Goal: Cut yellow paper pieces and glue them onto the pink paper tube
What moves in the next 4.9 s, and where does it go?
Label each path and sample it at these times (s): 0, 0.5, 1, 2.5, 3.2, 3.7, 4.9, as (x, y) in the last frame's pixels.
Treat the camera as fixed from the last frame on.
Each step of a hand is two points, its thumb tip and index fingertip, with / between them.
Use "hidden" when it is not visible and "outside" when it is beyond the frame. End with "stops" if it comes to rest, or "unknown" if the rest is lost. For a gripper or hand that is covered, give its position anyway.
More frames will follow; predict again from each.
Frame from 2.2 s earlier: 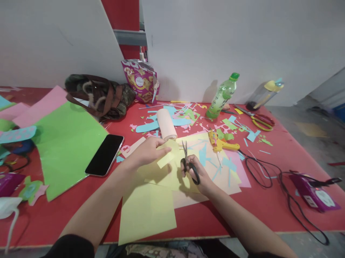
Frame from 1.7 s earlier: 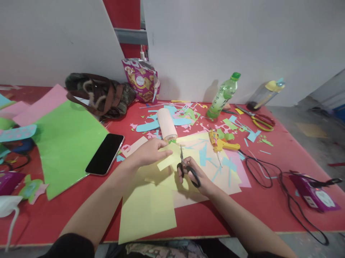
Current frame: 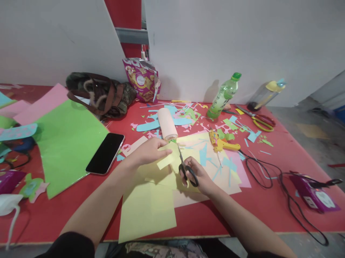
black-handled scissors: (184, 166) (184, 166) (183, 167) (184, 167) (184, 167) (188, 164) (201, 156)
small yellow paper piece: (169, 156) (168, 156) (167, 156) (168, 159) (167, 160) (172, 166) (183, 154)
left hand: (173, 150)/(163, 153) (172, 151)/(162, 154) (171, 152)/(162, 155) (174, 155)/(164, 158) (172, 155)/(162, 156) (177, 164)/(166, 163) (184, 153)/(176, 162)
right hand: (188, 170)/(188, 167) (187, 172)/(189, 168) (186, 172)/(188, 168) (187, 171)/(187, 168) (184, 171)/(189, 167) (186, 170)/(192, 162) (193, 160)/(203, 157)

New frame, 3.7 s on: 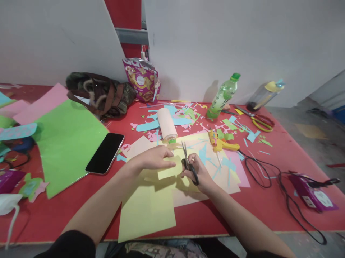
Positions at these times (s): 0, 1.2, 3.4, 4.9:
black-handled scissors: (188, 163) (201, 156) (190, 162) (189, 162)
small yellow paper piece: (171, 166) (182, 154) hidden (176, 151)
left hand: (176, 163)/(166, 163) (183, 153)/(176, 161) unknown
right hand: (185, 170)/(192, 162) (192, 159)/(203, 156) (193, 165)/(192, 164) (189, 165)/(192, 164)

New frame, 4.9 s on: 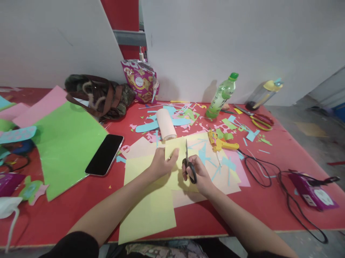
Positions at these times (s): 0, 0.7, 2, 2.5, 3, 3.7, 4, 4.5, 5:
black-handled scissors: (188, 163) (188, 162) (188, 164) (189, 164) (189, 163) (187, 165) (185, 166) (183, 169) (182, 172)
small yellow paper piece: (176, 151) (176, 151) (175, 149) (176, 150) (176, 150) (171, 150) (169, 150) (164, 149) (163, 147)
left hand: (179, 149)/(176, 158) (179, 149)/(175, 159) (180, 152)/(177, 155) (181, 153)/(176, 158) (182, 153)/(178, 158) (176, 152)/(175, 152) (173, 153)/(169, 153) (168, 156)/(164, 154) (167, 152)/(157, 155)
right hand: (189, 166)/(191, 164) (187, 164)/(192, 164) (195, 171)/(191, 165) (194, 168)/(191, 164) (193, 166)/(192, 164) (189, 169)/(190, 165) (188, 170)/(189, 165) (183, 173)/(187, 169) (189, 179)/(184, 170)

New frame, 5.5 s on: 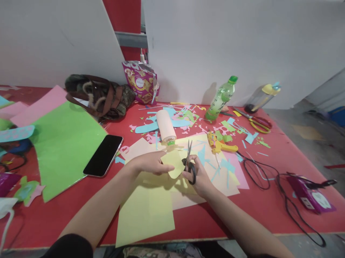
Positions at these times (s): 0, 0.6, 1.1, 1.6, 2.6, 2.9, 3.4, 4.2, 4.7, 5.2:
black-handled scissors: (189, 163) (189, 163) (186, 164) (184, 169) (186, 168) (186, 167) (185, 168) (183, 171) stops
small yellow paper piece: (173, 163) (179, 163) (165, 143) (171, 149) (172, 150) (172, 149) (170, 148) (167, 147) (166, 147) (169, 150)
left hand: (176, 168)/(167, 167) (185, 171)/(184, 175) (176, 148)/(169, 158) (181, 152)/(179, 159) (182, 153)/(178, 162) (182, 153)/(179, 160) (179, 153)/(177, 155) (176, 156)/(170, 158) (177, 157)/(166, 159) (181, 160)/(172, 161)
right hand: (182, 172)/(191, 162) (181, 173)/(192, 161) (188, 168)/(189, 163) (192, 178)/(186, 168) (191, 172)/(188, 168) (190, 171)/(188, 168) (189, 173)/(188, 169) (186, 178)/(187, 171) (186, 179)/(185, 171) (191, 178)/(185, 169)

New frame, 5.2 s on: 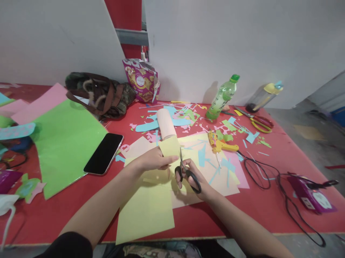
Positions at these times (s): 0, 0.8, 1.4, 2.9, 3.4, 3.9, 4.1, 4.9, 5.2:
right hand: (191, 177)/(186, 168) (192, 178)/(185, 168) (192, 178)/(185, 169) (187, 176)/(185, 168) (186, 177)/(186, 168) (184, 177)/(186, 169) (184, 176)/(186, 169) (183, 177)/(186, 170) (186, 177)/(185, 169)

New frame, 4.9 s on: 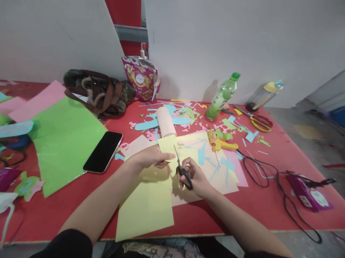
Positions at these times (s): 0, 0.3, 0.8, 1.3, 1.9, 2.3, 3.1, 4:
small yellow paper piece: (168, 147) (169, 149) (171, 152) (172, 154) stops
left hand: (180, 158)/(170, 158) (180, 158)/(169, 157) (180, 162)/(175, 161) (181, 164)/(175, 170) (182, 164)/(181, 172) (183, 164)/(179, 170) (182, 164)/(178, 170) (182, 164)/(177, 165)
right hand: (182, 175)/(186, 168) (185, 175)/(185, 168) (188, 175)/(185, 168) (189, 174)/(184, 167) (188, 172)/(184, 165) (188, 172)/(185, 165) (186, 171)/(186, 166) (184, 172)/(187, 167)

